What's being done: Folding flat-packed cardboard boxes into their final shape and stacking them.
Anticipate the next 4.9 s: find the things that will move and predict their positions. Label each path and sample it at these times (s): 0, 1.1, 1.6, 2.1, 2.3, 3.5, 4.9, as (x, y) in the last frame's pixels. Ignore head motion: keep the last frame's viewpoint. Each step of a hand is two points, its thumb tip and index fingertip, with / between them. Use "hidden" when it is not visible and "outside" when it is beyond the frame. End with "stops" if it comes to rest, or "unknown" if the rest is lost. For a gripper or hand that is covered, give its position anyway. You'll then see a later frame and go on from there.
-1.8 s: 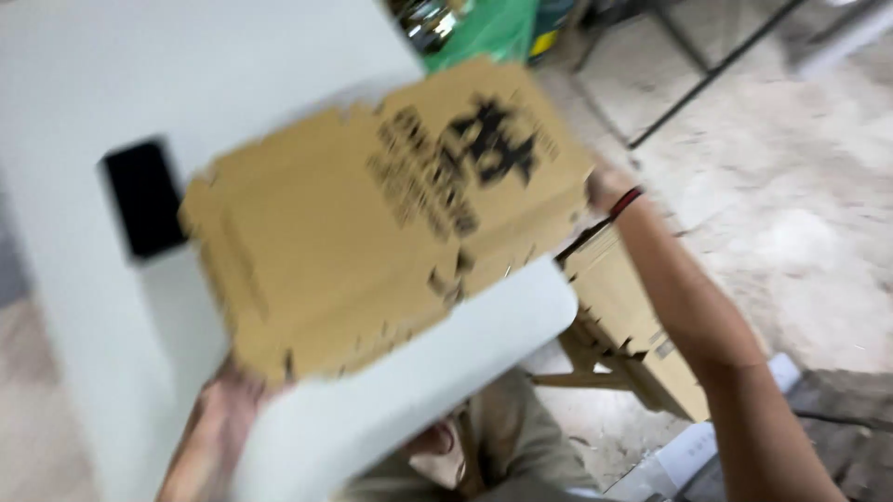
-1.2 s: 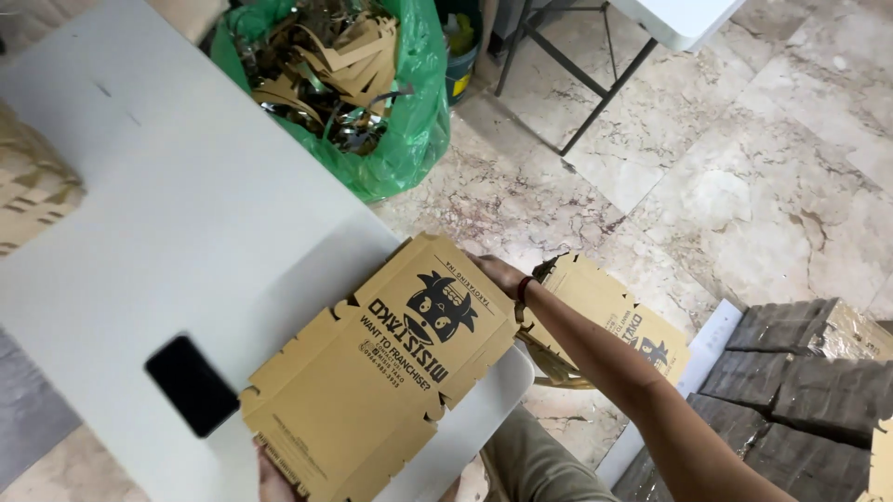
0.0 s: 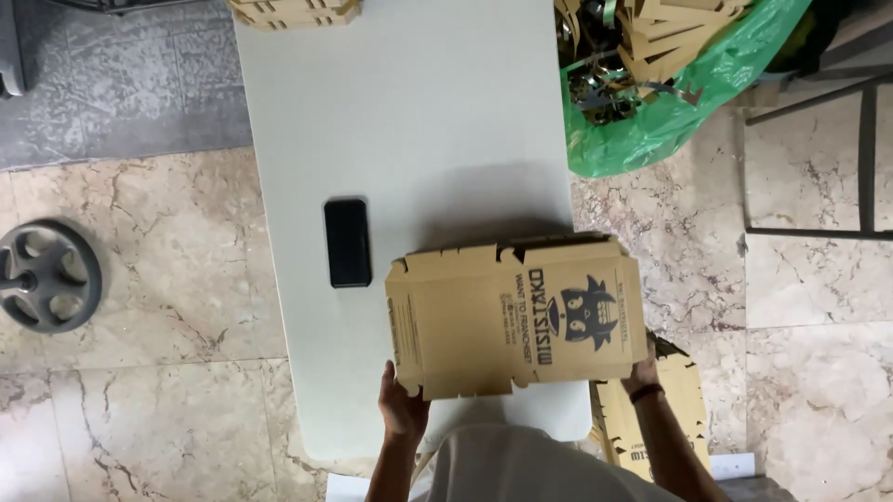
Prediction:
stack of flat printed cardboard box blanks: (513, 315) (489, 14) (448, 22) hidden hidden hidden hidden
stack of flat printed cardboard box blanks: (663, 416) (663, 416) (663, 416) (663, 416) (663, 416) (663, 416) (657, 395)
left hand: (389, 363)/(419, 342) (355, 12)/(367, 6) (353, 3)/outside (487, 252)/(492, 227) (487, 338)/(492, 320) (492, 437)/(490, 415) (491, 462)/(494, 439)
right hand: (616, 330)/(615, 330) outside/(611, 3) unknown

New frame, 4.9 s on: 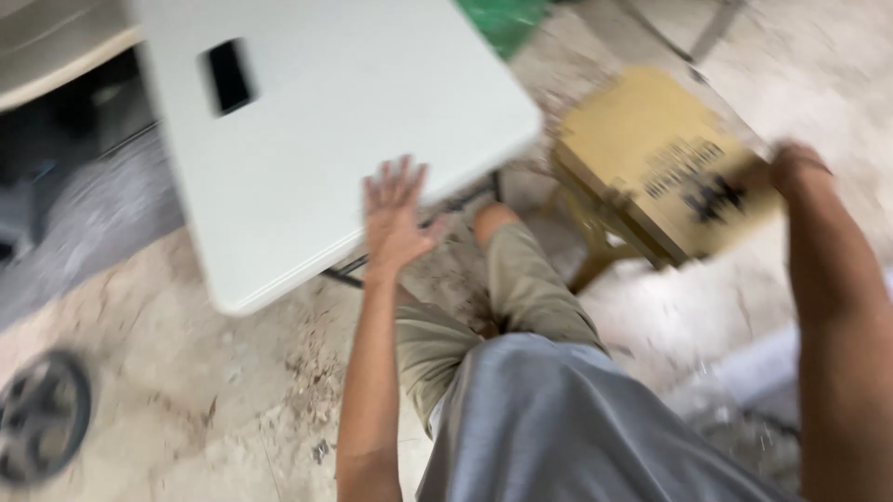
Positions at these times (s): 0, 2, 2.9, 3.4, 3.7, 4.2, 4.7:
stack of flat printed cardboard box blanks: (670, 160) (624, 170) (328, 137) (359, 143) (363, 129) (367, 114) (369, 115)
left hand: (448, 215)/(426, 165) (451, 230)/(422, 232) (237, 167)/(197, 139) (283, 191)/(241, 162) (269, 174)/(243, 162) (262, 170)/(228, 154) (262, 177)/(239, 167)

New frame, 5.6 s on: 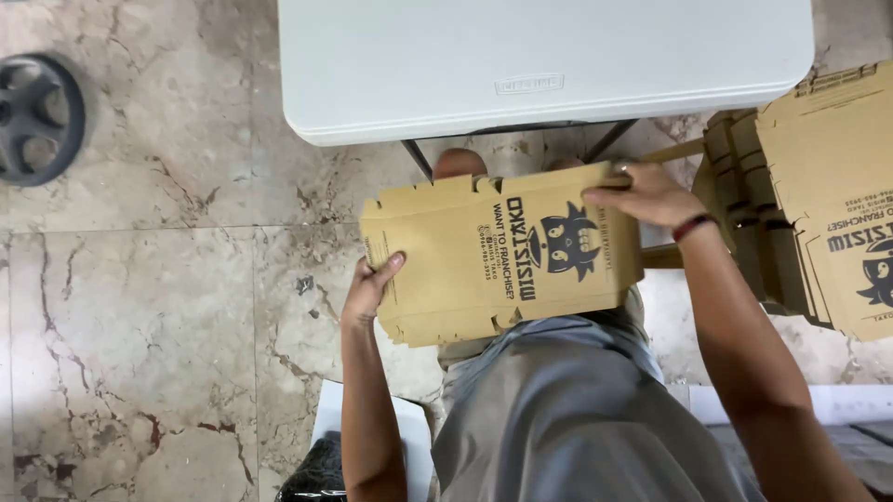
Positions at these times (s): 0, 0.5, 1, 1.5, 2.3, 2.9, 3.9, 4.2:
stack of flat printed cardboard box blanks: (500, 258) (508, 257) (519, 265) (534, 302) (527, 322) (541, 304) (546, 317) (543, 313)
left hand: (398, 257)/(397, 255) (411, 254)/(424, 255) (422, 273)/(409, 255) (504, 223)/(490, 263) (493, 217)/(469, 261) (451, 230)/(451, 276) (450, 248)/(450, 290) (444, 247)/(446, 286)
right hand: (579, 205)/(607, 186) (529, 202)/(565, 203) (544, 213)/(583, 197) (507, 279)/(551, 258) (489, 283)/(543, 271) (641, 330)/(611, 295) (625, 332)/(606, 305) (617, 340)/(605, 304)

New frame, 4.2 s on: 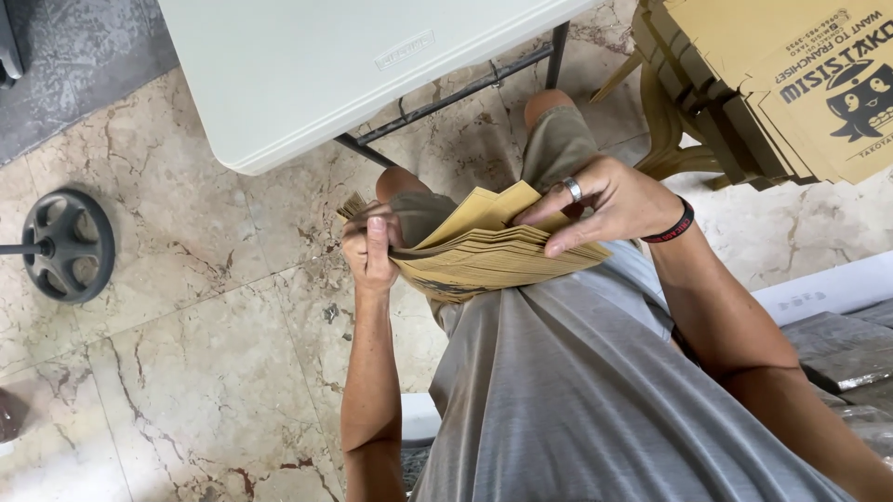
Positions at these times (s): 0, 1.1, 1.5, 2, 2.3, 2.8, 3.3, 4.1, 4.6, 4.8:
right hand: (552, 252)/(528, 222) (540, 243)/(517, 218) (540, 236)/(517, 215) (530, 250)/(509, 218) (532, 243)/(513, 216) (534, 224)/(514, 199) (522, 248)/(498, 212) (517, 230)/(494, 212) (511, 246)/(492, 209) (509, 238)/(492, 208)

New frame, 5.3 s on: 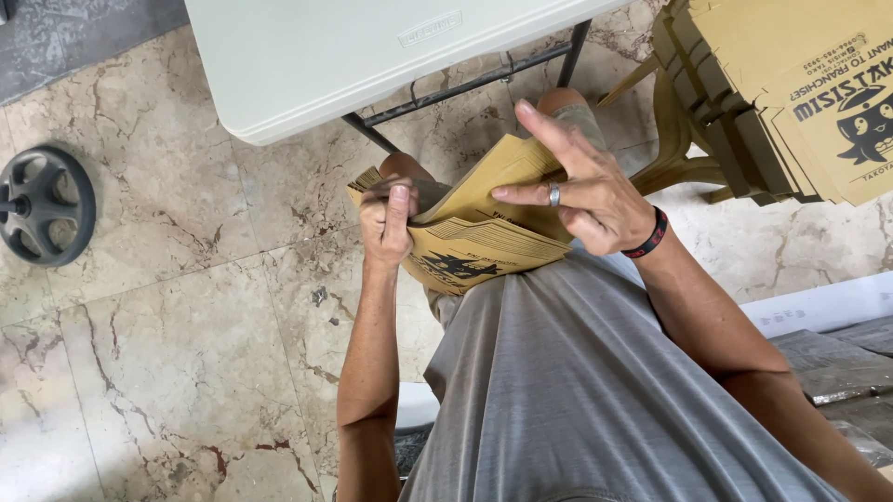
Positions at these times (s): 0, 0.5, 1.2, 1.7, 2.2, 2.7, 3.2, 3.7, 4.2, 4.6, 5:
stack of flat printed cardboard box blanks: (474, 230) (472, 230) (471, 233) (471, 233) (470, 232) (476, 217) (497, 199) (485, 217) (479, 224) (478, 227) (486, 209)
left hand: (396, 188)/(415, 229) (401, 188)/(414, 229) (407, 191)/(414, 229) (407, 188)/(411, 228) (407, 188)/(409, 227) (439, 172)/(416, 206) (451, 154)/(449, 192) (433, 212)/(432, 243) (424, 229)/(424, 255) (425, 234)/(425, 259) (445, 188)/(438, 219)
right hand: (557, 206)/(503, 201) (515, 236)/(501, 193) (513, 201)/(486, 197) (502, 234)/(484, 203) (503, 227)/(486, 202) (508, 184)/(499, 172) (552, 179)/(539, 150) (526, 257)/(506, 216) (521, 258)/(498, 227) (521, 258)/(500, 231) (520, 195)/(513, 190)

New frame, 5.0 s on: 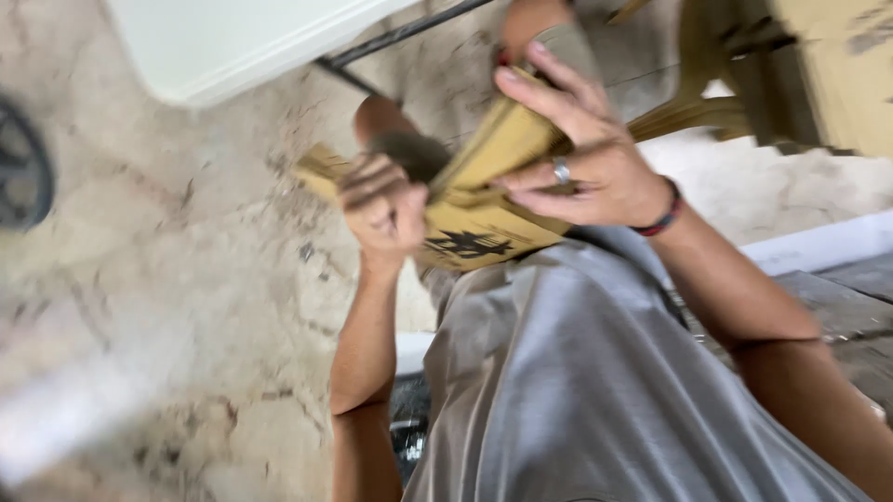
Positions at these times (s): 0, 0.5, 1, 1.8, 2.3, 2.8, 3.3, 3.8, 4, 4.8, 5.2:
stack of flat printed cardboard box blanks: (467, 202) (462, 182) (469, 169) (467, 169) (465, 167) (474, 177) (480, 161) (463, 178) outside outside outside
thin bunch of printed cardboard box blanks: (865, 11) (865, 11) outside outside (678, 71) (481, 171) hidden hidden hidden hidden hidden
left hand: (418, 178)/(413, 210) (518, 51)/(491, 103) (522, 53)/(506, 75) (510, 56)/(501, 70) (499, 63)/(482, 52) (281, 164)/(303, 163) (386, 156)/(343, 146) (339, 198)/(323, 175) (188, 86)/(108, 29) outside outside
right hand: (507, 186)/(499, 181) (749, 57)/(790, 25) (787, 113)/(808, 117) outside unknown

